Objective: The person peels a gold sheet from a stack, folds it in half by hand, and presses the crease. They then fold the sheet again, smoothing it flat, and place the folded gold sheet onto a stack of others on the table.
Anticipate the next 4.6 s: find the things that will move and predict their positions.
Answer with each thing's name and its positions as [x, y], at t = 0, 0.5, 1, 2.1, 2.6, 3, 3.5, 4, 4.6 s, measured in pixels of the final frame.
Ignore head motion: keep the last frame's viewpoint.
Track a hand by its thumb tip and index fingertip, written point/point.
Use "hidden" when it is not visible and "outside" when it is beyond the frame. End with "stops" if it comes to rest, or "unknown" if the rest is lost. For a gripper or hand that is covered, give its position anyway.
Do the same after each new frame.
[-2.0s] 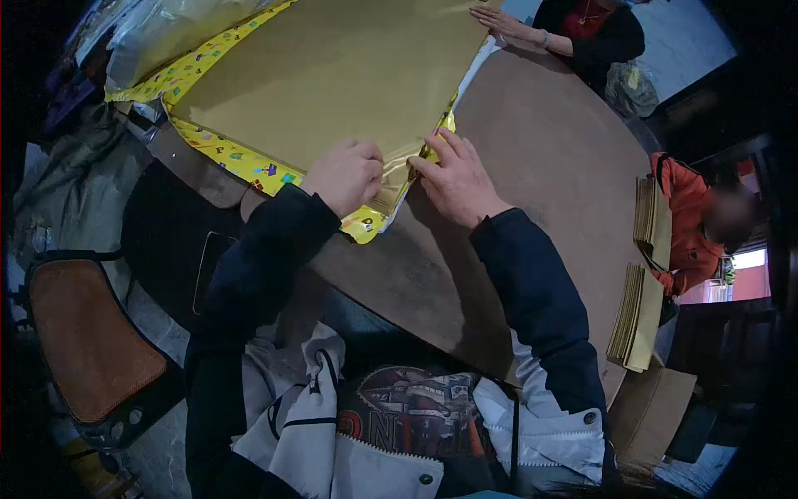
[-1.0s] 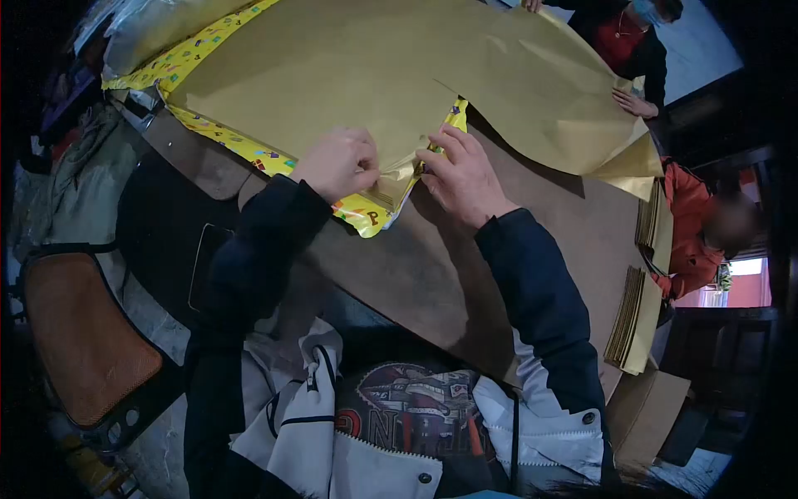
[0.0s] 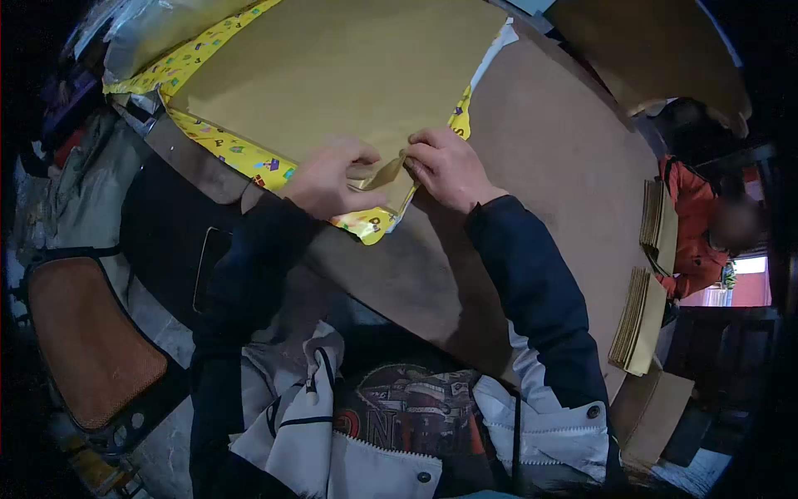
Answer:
left hand: [379, 191]/[371, 162] [379, 184]/[368, 169] [374, 177]/[365, 165] [364, 173]/[370, 170] [383, 202]/[377, 169] [380, 201]/[375, 173] [381, 200]/[374, 174] [374, 184]/[365, 179] [382, 188]/[375, 182]
right hand: [414, 164]/[410, 154] [417, 163]/[413, 156] [423, 175]/[416, 153] [415, 175]/[414, 150] [414, 175]/[413, 150] [415, 174]/[413, 150] [416, 174]/[413, 150] [421, 173]/[415, 146] [430, 172]/[418, 150]

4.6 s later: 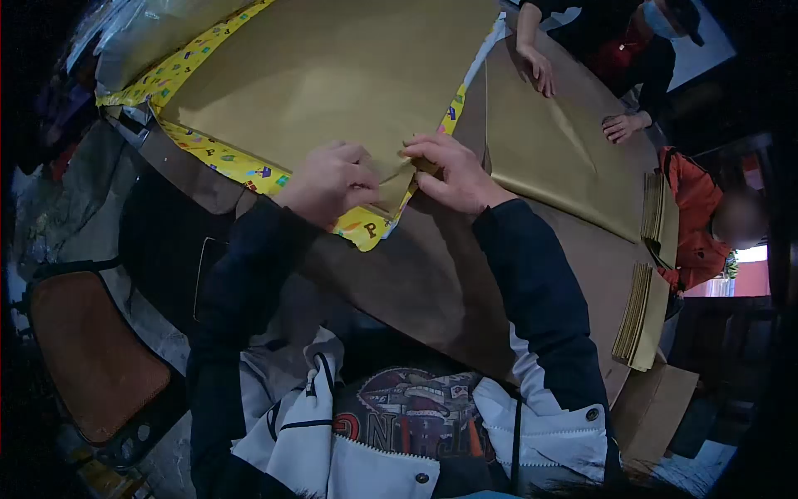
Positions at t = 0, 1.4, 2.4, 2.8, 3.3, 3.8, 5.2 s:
large gold paper sheet: [333, 89] [338, 87] [335, 80] [336, 79] [337, 82] [337, 83] [350, 74]
left hand: [374, 194]/[367, 188] [379, 182]/[369, 183] [375, 188]/[367, 184] [372, 202]/[368, 182] [367, 205]/[371, 183] [374, 195]/[375, 182] [376, 178]/[382, 148]
right hand: [423, 176]/[410, 154] [414, 184]/[407, 156] [409, 185]/[405, 155] [403, 180]/[403, 155] [406, 179]/[404, 156] [406, 178]/[403, 154] [408, 170]/[404, 157]

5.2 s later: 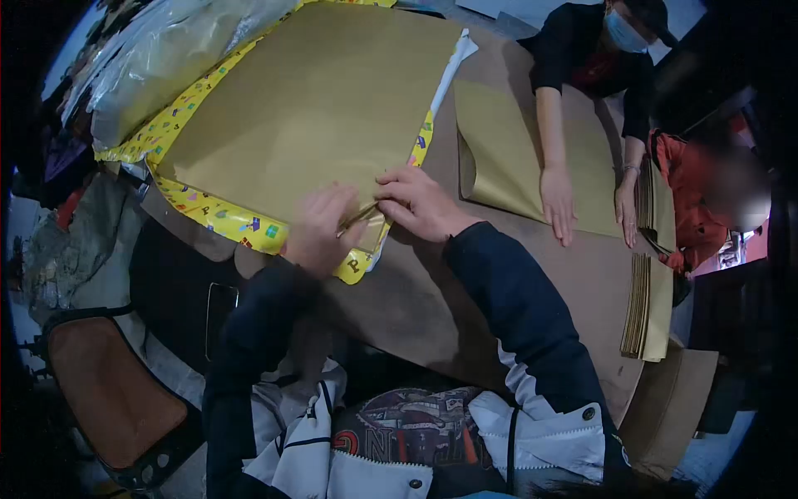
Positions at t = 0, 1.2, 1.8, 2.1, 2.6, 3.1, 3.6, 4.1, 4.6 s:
large gold paper sheet: [318, 127] [325, 178] [346, 176] [349, 173] [370, 203] [633, 395] [504, 362] [470, 284] [469, 280]
left hand: [355, 220]/[356, 193] [407, 375]/[419, 360] [227, 148]/[218, 139] [221, 141]/[208, 158] [180, 114]/[192, 116] unknown
right hand: [385, 208]/[380, 196] [448, 173]/[453, 183] [462, 188]/[462, 198] [463, 184]/[465, 200] [551, 170]/[539, 192] unknown

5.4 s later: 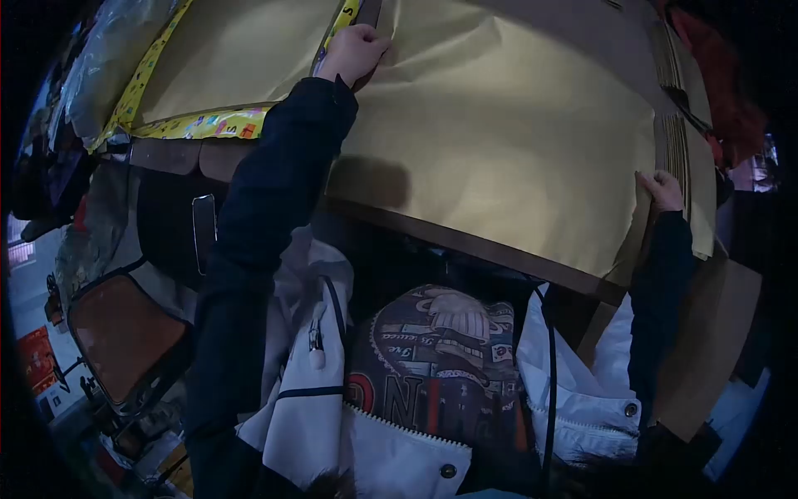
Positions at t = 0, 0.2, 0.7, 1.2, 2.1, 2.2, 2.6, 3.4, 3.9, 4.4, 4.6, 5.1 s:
large gold paper sheet: [505, 137] [506, 133] [511, 128] [513, 126] [508, 130] [510, 131] [524, 148] [519, 148] [516, 149] [509, 140] [509, 143] [501, 133]
left hand: [391, 39]/[379, 43] [395, 47]/[380, 37] [398, 52]/[385, 29] [395, 60]/[385, 38] [389, 55]/[380, 37] [390, 58]/[380, 35] [385, 57]/[379, 37] [375, 57]/[365, 39] [377, 59]/[368, 41] [385, 63]/[378, 40] [383, 65]/[376, 41] [377, 65]/[368, 43]

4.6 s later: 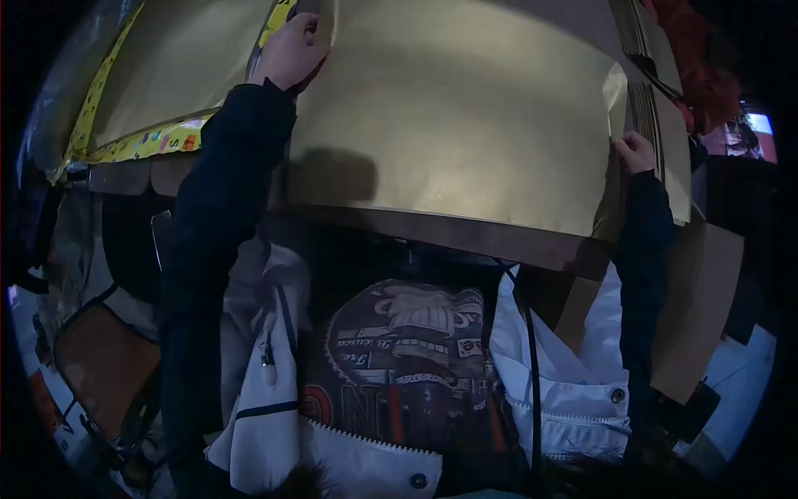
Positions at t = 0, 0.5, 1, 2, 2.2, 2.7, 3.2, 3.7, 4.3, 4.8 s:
right hand: [612, 139]/[615, 144] [614, 141]/[618, 146] [613, 139]/[618, 147] [611, 136]/[621, 133] [594, 135]/[600, 132] [498, 164]/[507, 143] [563, 187]/[580, 164] [574, 184]/[584, 159] stops

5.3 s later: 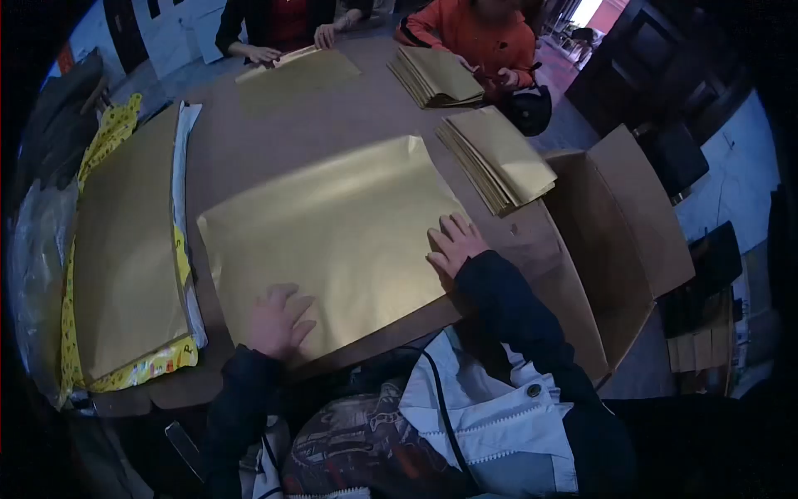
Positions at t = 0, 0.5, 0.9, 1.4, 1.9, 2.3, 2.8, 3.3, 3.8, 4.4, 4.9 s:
left hand: [308, 325]/[308, 301] [319, 328]/[312, 287] [318, 326]/[312, 288] [317, 324]/[309, 289] [314, 325]/[307, 288] [315, 325]/[310, 285] [275, 216]/[256, 193] [237, 224]/[221, 204] [230, 222]/[219, 206] [201, 217]/[202, 220] [234, 314]/[236, 315]
right hand: [433, 256]/[432, 230] [298, 254]/[292, 223] [399, 154]/[408, 135] [238, 227]/[247, 195] [280, 194]/[287, 168] [391, 148]/[406, 131] unknown

